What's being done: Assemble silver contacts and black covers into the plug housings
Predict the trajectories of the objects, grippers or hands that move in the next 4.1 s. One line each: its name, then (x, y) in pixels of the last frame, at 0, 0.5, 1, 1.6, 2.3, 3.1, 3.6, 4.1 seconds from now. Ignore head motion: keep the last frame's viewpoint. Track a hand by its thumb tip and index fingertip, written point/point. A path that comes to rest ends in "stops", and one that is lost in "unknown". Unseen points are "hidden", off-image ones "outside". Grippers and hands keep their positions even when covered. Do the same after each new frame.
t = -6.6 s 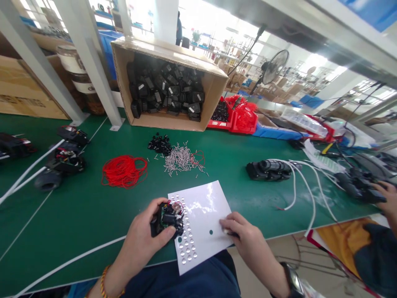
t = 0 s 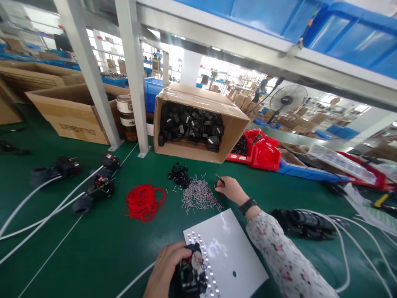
black plug housing with white cable: (190, 271) (190, 274) (186, 271) (210, 269) (201, 276) (207, 273) stops
black tweezers: (221, 180) (235, 175) (278, 213) (260, 198) (221, 270) (222, 232) (214, 233) (209, 230)
red rubber gasket ring: (214, 199) (222, 186) (234, 194) (250, 205) outside (211, 268) stops
left hand: outside/(188, 255) outside/(189, 256) (196, 293)/(179, 241) outside/(209, 245) outside/(211, 250) outside/(209, 251) outside/(199, 238) outside/(201, 244)
right hand: (214, 186)/(218, 188) (227, 178)/(230, 182) (266, 211)/(266, 215) (255, 201)/(258, 206) (212, 275)/(216, 287) (212, 240)/(220, 247) (208, 243)/(207, 250) (211, 245)/(211, 250)

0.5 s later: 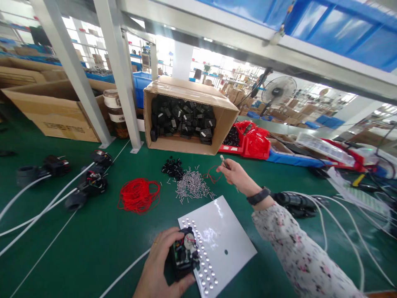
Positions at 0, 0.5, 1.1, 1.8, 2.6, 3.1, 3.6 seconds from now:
black plug housing with white cable: (184, 253) (181, 251) (202, 247) (193, 252) (199, 250) stops
black tweezers: (226, 164) (267, 196) (249, 183) (210, 245) (212, 214) (205, 216) (200, 214)
red rubber gasket ring: (214, 175) (226, 182) (241, 190) (189, 277) (202, 246) stops
left hand: (191, 273)/(183, 238) (189, 269)/(174, 227) (205, 274)/(201, 227) (212, 274)/(202, 230) (210, 274)/(201, 231) (210, 278)/(192, 222) (208, 277)/(193, 227)
right hand: (218, 166)/(221, 170) (256, 196)/(256, 199) (245, 186)/(248, 190) (202, 250)/(205, 259) (203, 221)/(211, 227) (200, 225)/(198, 231) (203, 226)/(203, 230)

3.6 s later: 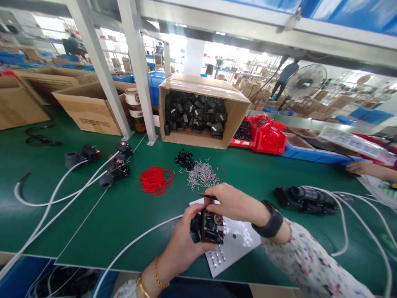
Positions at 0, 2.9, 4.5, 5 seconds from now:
black plug housing with white cable: (209, 227) (209, 231) (208, 230) (202, 235)
black tweezers: (209, 196) hidden (234, 250) hidden
left hand: (215, 249)/(203, 207) (200, 237)/(204, 209) (211, 244)/(203, 210) unknown

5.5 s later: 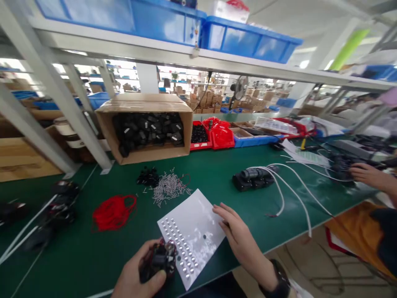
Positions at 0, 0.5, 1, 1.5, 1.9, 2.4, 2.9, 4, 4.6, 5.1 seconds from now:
black plug housing with white cable: (159, 261) (164, 260) (164, 251) (167, 250) (167, 250) (165, 249) (149, 239) (155, 240) stops
white sheet of silver contacts: (193, 235) (193, 238) (185, 241) stops
black tweezers: hidden hidden (185, 207) (193, 210) (192, 210) (193, 210) (196, 215) (185, 227) stops
left hand: (164, 264)/(164, 245) (171, 269)/(168, 244) (169, 270)/(170, 237) (171, 265)/(174, 227) (172, 262)/(175, 233) (169, 264)/(171, 240) (160, 252)/(145, 223) (165, 256)/(152, 224) (165, 257)/(152, 224) (161, 252)/(146, 235)
right hand: (221, 221)/(212, 211) (229, 245)/(218, 232) (192, 196)/(185, 206) (178, 208)/(184, 212) (176, 208)/(181, 214) (178, 209)/(183, 213) (184, 214)/(188, 214) (172, 227)/(175, 231) stops

